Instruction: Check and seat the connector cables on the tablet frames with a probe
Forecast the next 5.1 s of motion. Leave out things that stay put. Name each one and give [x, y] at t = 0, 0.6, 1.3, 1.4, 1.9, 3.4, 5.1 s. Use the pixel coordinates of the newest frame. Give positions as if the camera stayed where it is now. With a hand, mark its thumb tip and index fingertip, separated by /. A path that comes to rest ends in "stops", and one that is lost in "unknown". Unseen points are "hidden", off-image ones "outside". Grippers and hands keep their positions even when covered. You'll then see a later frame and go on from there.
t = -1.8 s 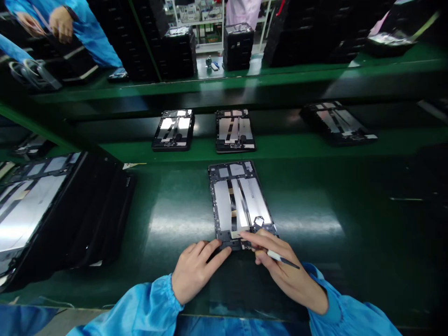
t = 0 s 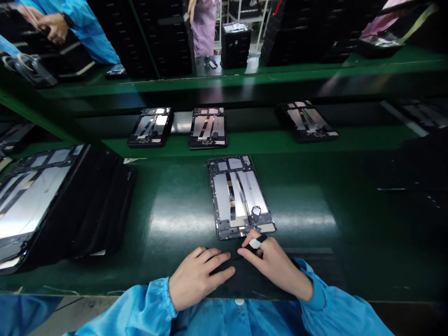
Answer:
black probe with white tape: [255, 244] [247, 206] [243, 208] [243, 208] [259, 213] [278, 203] [293, 207]
open black tablet frame: [239, 196] [235, 195] [235, 193] [236, 193] [236, 193] [238, 189] [193, 118]
left hand: [224, 274]/[235, 268] [217, 247]/[225, 242] [216, 246]/[224, 240] [215, 247]/[226, 239] [215, 245]/[227, 236] [227, 242]/[233, 231] unknown
right hand: [238, 247]/[243, 250] [232, 214]/[238, 217] [228, 216]/[233, 220] [228, 216]/[233, 220] [244, 215]/[248, 223] [261, 201]/[259, 208] [282, 202]/[276, 185]

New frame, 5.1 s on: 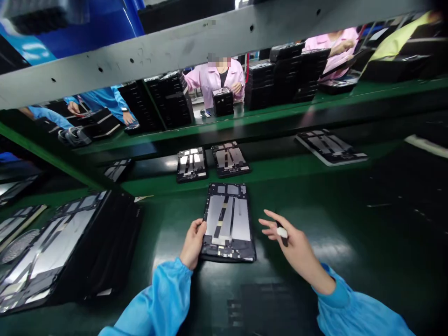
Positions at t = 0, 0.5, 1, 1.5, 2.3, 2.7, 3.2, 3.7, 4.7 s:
black probe with white tape: [282, 232] [293, 264] [244, 270] [242, 273] [243, 272] [244, 272] [242, 270] [260, 277] [268, 277]
right hand: [270, 227]/[265, 212] [274, 265]/[271, 242] [234, 264]/[223, 256] [235, 264]/[224, 259] [236, 264]/[224, 258] [237, 264]/[225, 257] [238, 263]/[227, 255] [244, 272]/[239, 272] [243, 275]/[244, 277]

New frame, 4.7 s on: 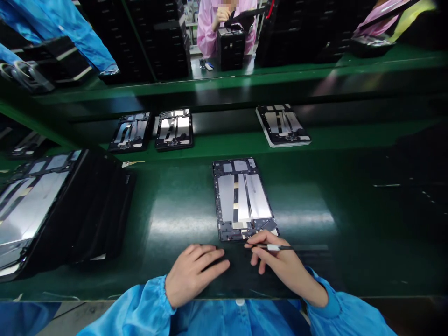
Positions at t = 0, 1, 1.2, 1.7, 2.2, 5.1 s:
black probe with white tape: [272, 247] [248, 209] [246, 209] [246, 210] [262, 215] [287, 230]
open black tablet frame: [243, 198] [240, 196] [239, 195] [239, 195] [241, 193] [152, 123]
open black tablet frame: [174, 129] [174, 129] [174, 129] [174, 129] [174, 129] [225, 191]
left hand: [217, 264]/[229, 259] [218, 248]/[226, 242] [218, 247]/[225, 241] [217, 247]/[227, 240] [217, 246]/[229, 238] [221, 214]/[222, 222]
right hand: [247, 245]/[245, 246] [233, 217]/[238, 220] [231, 218]/[235, 221] [230, 218]/[236, 222] [247, 218]/[251, 225] [271, 226]/[263, 209]

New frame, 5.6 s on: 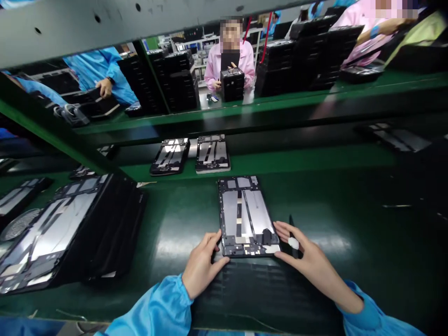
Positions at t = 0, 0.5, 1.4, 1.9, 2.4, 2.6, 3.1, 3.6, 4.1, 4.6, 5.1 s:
black probe with white tape: [293, 243] [250, 260] [250, 258] [250, 258] [274, 269] [268, 267] [281, 265] [275, 258] [257, 272] [260, 229] [247, 223]
left hand: [223, 256]/[223, 227] [234, 256]/[233, 257] [222, 260]/[232, 253] [221, 260]/[233, 254] [222, 261]/[235, 253] [222, 261]/[234, 252] [220, 261]/[232, 255] [230, 295]/[237, 283] [227, 302]/[239, 297] [226, 276]/[235, 270] [227, 263]/[231, 258]
right hand: [275, 247]/[274, 222] [244, 252]/[232, 244] [245, 251]/[232, 242] [245, 251]/[232, 242] [257, 260]/[248, 252] [252, 259]/[248, 259] [262, 255]/[256, 253] [257, 259]/[254, 264] [240, 274]/[243, 278] [243, 238]/[248, 244] [230, 233]/[238, 237]

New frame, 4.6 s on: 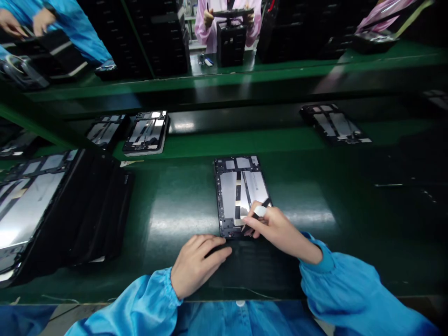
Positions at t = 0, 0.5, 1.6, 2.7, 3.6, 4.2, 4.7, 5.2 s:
black probe with white tape: [260, 211] [245, 205] [245, 205] [267, 215] [287, 213] [278, 209] [271, 206] [290, 208]
open black tablet frame: [242, 195] [243, 194] [243, 192] [246, 191] [218, 127] [204, 115] stops
open tablet frame with white edge: [147, 132] [147, 132] [147, 132] [147, 132] [147, 132] [151, 108] [153, 93] [261, 192]
left hand: [223, 257]/[232, 251] [223, 244]/[228, 239] [220, 244]/[231, 236] [222, 241]/[236, 232] [218, 146]/[217, 140] unknown
right hand: [242, 221]/[246, 225] [228, 216]/[235, 218] [230, 215]/[235, 218] [250, 216]/[254, 225] [269, 209]/[268, 216] unknown

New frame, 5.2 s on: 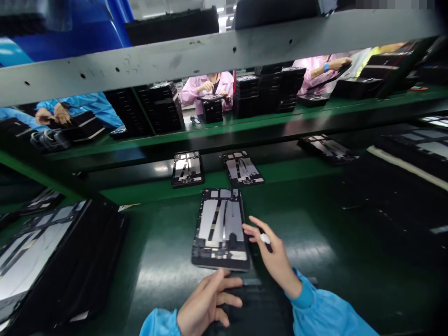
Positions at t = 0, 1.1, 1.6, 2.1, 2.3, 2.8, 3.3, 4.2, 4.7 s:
black probe with white tape: [265, 239] [238, 276] [238, 274] [234, 278] [238, 278] [259, 281] [266, 274] [262, 282] [261, 284]
open tablet frame with white edge: [221, 225] [227, 227] [227, 227] [227, 227] [227, 227] [227, 227] [227, 228] [229, 228] [230, 231]
left hand: [220, 270]/[228, 274] [219, 268]/[220, 272] [222, 276]/[222, 277] [213, 284]/[221, 274] [210, 283]/[221, 275] [213, 283]/[224, 274] [212, 283]/[224, 274] [210, 286]/[222, 277] [209, 305]/[219, 294]
right hand: [254, 231]/[248, 219] [229, 268]/[220, 263] [228, 271]/[220, 264] [230, 271]/[218, 264] [230, 271]/[220, 261] [244, 273]/[233, 263] [248, 267]/[246, 270] [243, 276]/[237, 273] [236, 285]/[235, 287]

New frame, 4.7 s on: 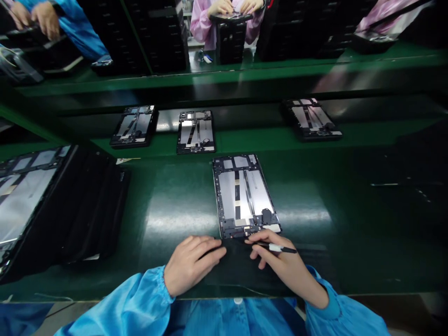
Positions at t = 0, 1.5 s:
black probe with white tape: [275, 247] [249, 206]
left hand: [218, 259]/[228, 251] [223, 243]/[229, 238]
right hand: [249, 246]/[245, 245] [233, 216]/[240, 217]

